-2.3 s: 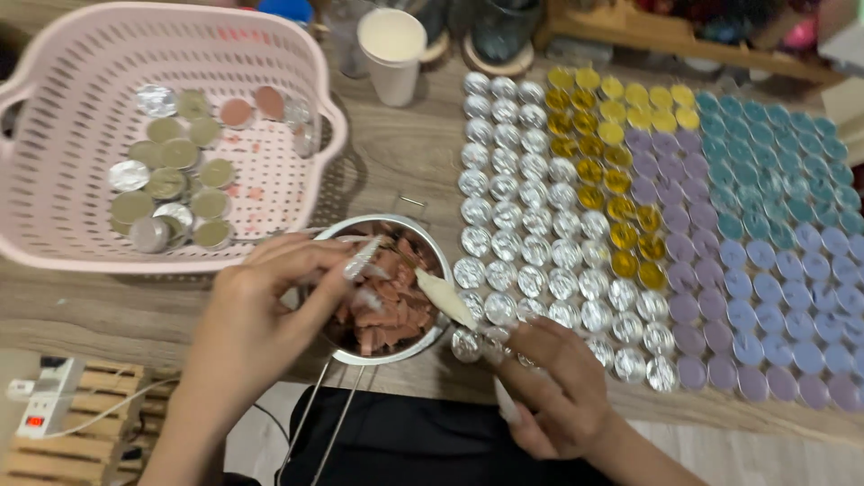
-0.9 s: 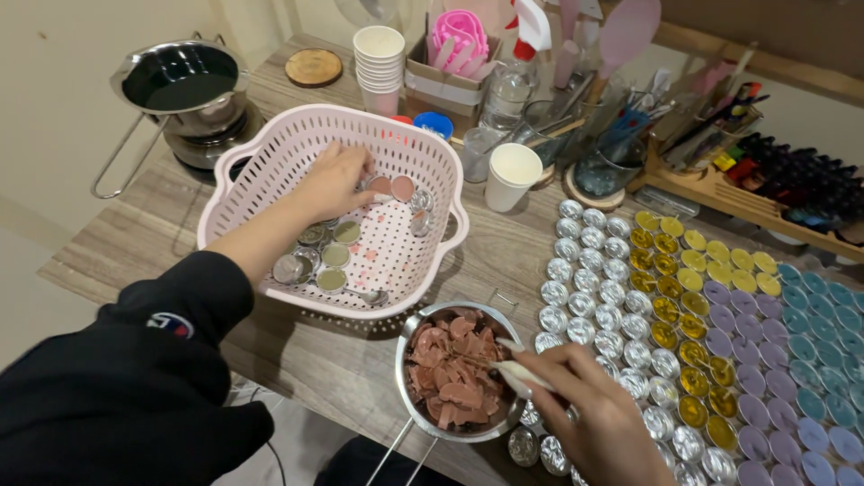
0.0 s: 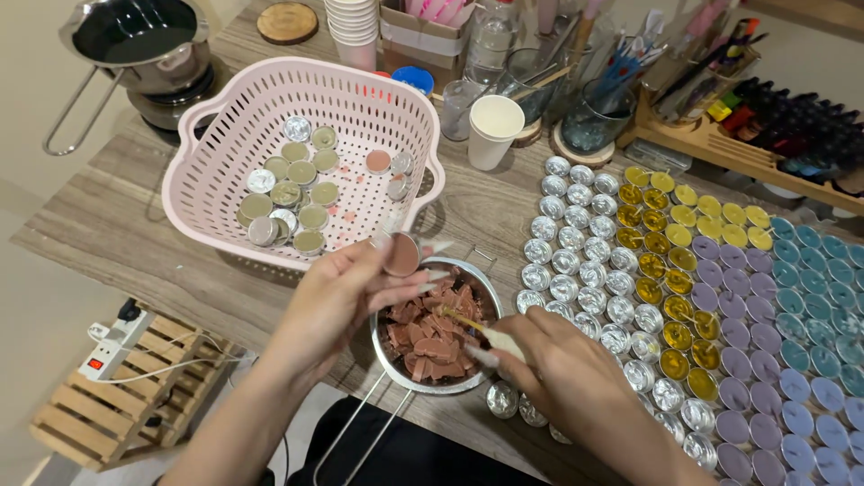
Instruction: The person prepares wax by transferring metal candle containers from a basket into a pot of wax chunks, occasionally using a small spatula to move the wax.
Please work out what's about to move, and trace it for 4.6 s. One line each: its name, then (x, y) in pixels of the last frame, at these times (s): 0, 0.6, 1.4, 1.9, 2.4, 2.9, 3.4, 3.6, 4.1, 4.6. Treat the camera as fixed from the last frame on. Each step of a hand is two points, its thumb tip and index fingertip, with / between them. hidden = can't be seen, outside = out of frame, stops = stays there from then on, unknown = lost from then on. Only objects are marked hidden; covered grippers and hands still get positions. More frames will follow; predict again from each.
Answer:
small spatula with cream handle: (494, 337) (494, 325) (457, 325) (453, 312) (459, 315) (492, 337) (482, 340) (479, 338) (484, 331) (488, 328)
metal tealight cup of reddish wax: (400, 254) (421, 270) (441, 278) (439, 278) (444, 280) (469, 294) (462, 308) (456, 306) (442, 296) (433, 294)
left hand: (387, 239)/(414, 252) (395, 264)/(431, 262) (415, 291)/(426, 260) (417, 285)/(424, 257) (418, 282)/(427, 253) (454, 317)/(458, 260) (438, 313)/(462, 283) (431, 311)/(452, 285) (425, 294)/(446, 278) (424, 303)/(435, 268)
right hand: (499, 364)/(498, 328) (508, 348)/(503, 332) (482, 365)/(481, 364) (461, 350)/(470, 352) (463, 347)/(469, 354) (503, 354)/(503, 358) (496, 362)/(493, 369) (492, 356)/(489, 367) (500, 350)/(499, 367) (509, 351)/(511, 357)

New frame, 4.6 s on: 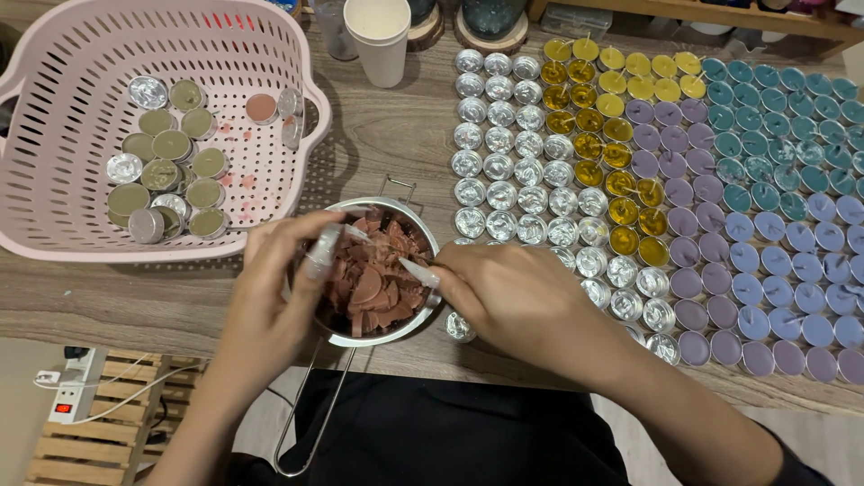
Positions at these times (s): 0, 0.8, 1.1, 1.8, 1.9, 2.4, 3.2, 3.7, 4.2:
small spatula with cream handle: (413, 263) (407, 261) (436, 255) (405, 242) (399, 236) (368, 270) stops
left hand: (330, 258)/(335, 213) (345, 277)/(329, 215) (332, 285)/(320, 228) (356, 289)/(336, 223) (348, 285)/(330, 220) (341, 289)/(315, 233) (335, 282)/(289, 236) (338, 290)/(311, 231) (344, 291)/(320, 239)
right hand: (440, 282)/(448, 286) (444, 285)/(430, 240) (435, 266)/(454, 251) (426, 257)/(433, 235) (416, 252)/(427, 225) (375, 264)/(372, 217) (326, 304)/(351, 199) (369, 324)/(358, 247) (375, 318)/(345, 264)

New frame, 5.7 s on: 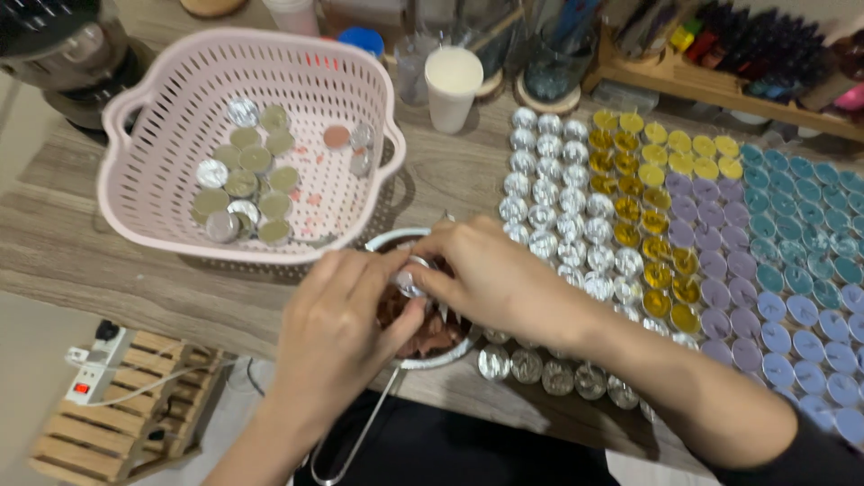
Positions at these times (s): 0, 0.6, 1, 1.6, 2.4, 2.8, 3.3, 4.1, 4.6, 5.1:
metal tealight cup of reddish wax: (413, 278) (410, 271) (408, 266) (409, 268) (431, 247) (492, 164) (475, 169) (498, 114) (496, 111) (493, 108)
left hand: (413, 301)/(396, 253) (412, 299)/(392, 250) (413, 294)/(389, 245) (414, 302)/(390, 241) (422, 304)/(394, 229) (378, 295)/(369, 264) (373, 285)/(342, 227) (370, 290)/(346, 235) (371, 291)/(376, 278) (374, 286)/(375, 249)
right hand: (409, 271)/(401, 258) (404, 280)/(394, 272) (408, 274)/(393, 254) (451, 261)/(430, 256) (430, 274)/(427, 231) (482, 182)/(494, 153) (483, 197)/(490, 167) (492, 148)/(511, 119) (474, 132)/(478, 103) (348, 155)/(329, 110)

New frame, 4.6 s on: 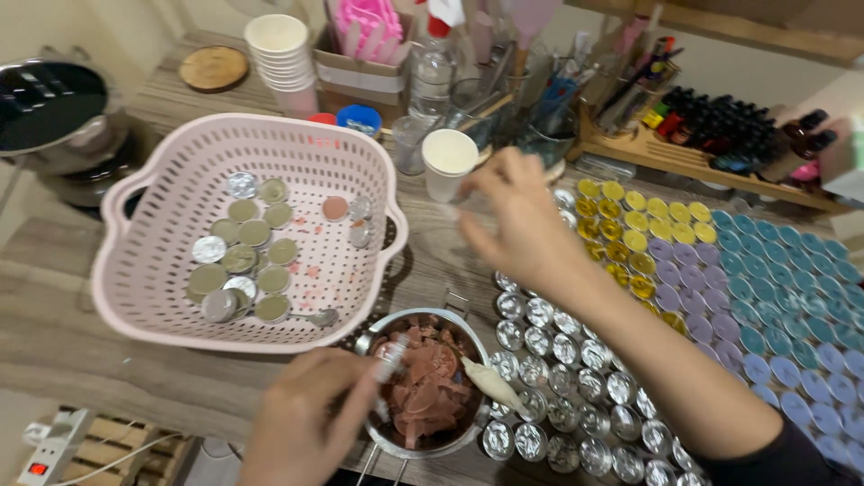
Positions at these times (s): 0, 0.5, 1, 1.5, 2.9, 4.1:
small spatula with cream handle: (491, 383) (491, 383) (491, 383) (491, 383) (495, 395) (431, 384)
metal tealight cup of reddish wax: (335, 208) (334, 211) (333, 215) (333, 219) (368, 343) (388, 346)
left hand: (368, 380)/(373, 364) (374, 379)/(376, 339) (308, 356)/(313, 320) (303, 331)/(310, 301) (340, 337)/(376, 324) (366, 345)/(388, 313)
right hand: (468, 221)/(472, 196) (344, 233)/(328, 190) (358, 228)/(327, 194) (338, 224)/(359, 214) (489, 408)/(491, 380) (437, 406)/(438, 400)

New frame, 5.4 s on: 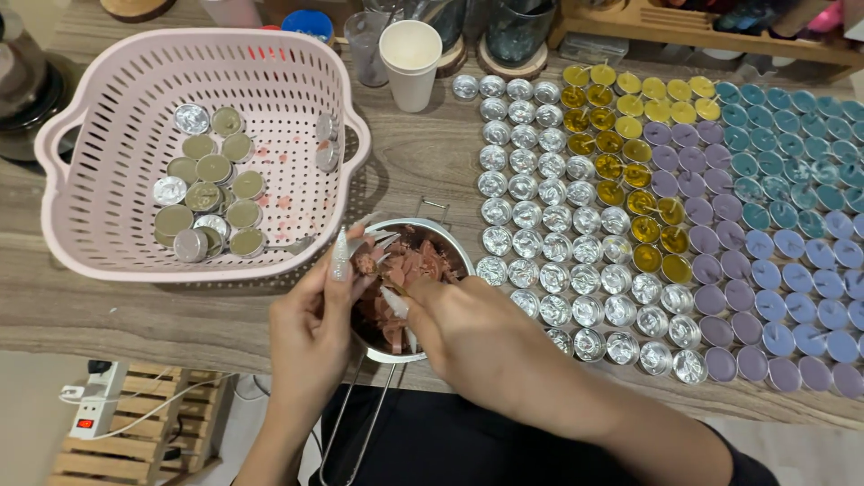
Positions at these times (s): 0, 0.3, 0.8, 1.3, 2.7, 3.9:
small spatula with cream handle: (402, 294) (408, 296) (412, 285) (420, 293) (443, 276) (473, 283)
metal tealight cup of reddish wax: (362, 258) (374, 259) (378, 249) (379, 267) (361, 257) (368, 252)
left hand: (346, 266)/(356, 229) (356, 268)/(361, 232) (363, 263)/(360, 219) (362, 273)/(373, 234) (326, 233)/(377, 249) (382, 257)/(361, 232)
right hand: (405, 310)/(404, 303) (416, 316)/(420, 313) (421, 311)/(428, 320) (439, 306)/(442, 320) (461, 291)/(468, 280) (495, 295)/(483, 266)

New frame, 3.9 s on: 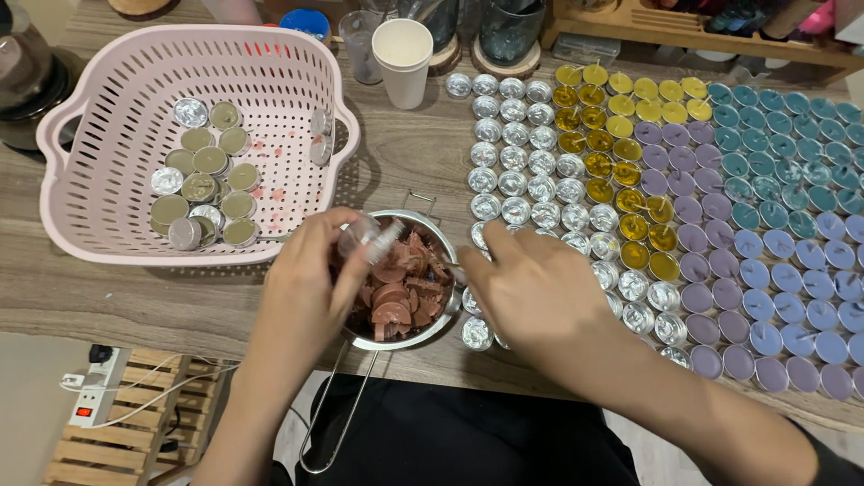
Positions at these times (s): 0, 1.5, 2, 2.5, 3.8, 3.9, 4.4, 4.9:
metal tealight cup of reddish wax: (358, 239) (373, 248) (396, 201) hidden (438, 129) (438, 129) (438, 129) (459, 103)
left hand: (371, 244)/(352, 220) (340, 246)/(381, 268) (335, 238)/(361, 247) (334, 241)/(347, 230) (345, 271)/(351, 240) (346, 271)/(353, 241) (350, 272)/(356, 244) (353, 276)/(361, 246)
right hand: (480, 283)/(469, 255) (374, 281)/(367, 213) (391, 239)/(384, 179) (422, 172)/(409, 134) (469, 129)/(472, 93) (461, 146)/(452, 126) (448, 147)/(456, 107) (459, 139)/(474, 110)

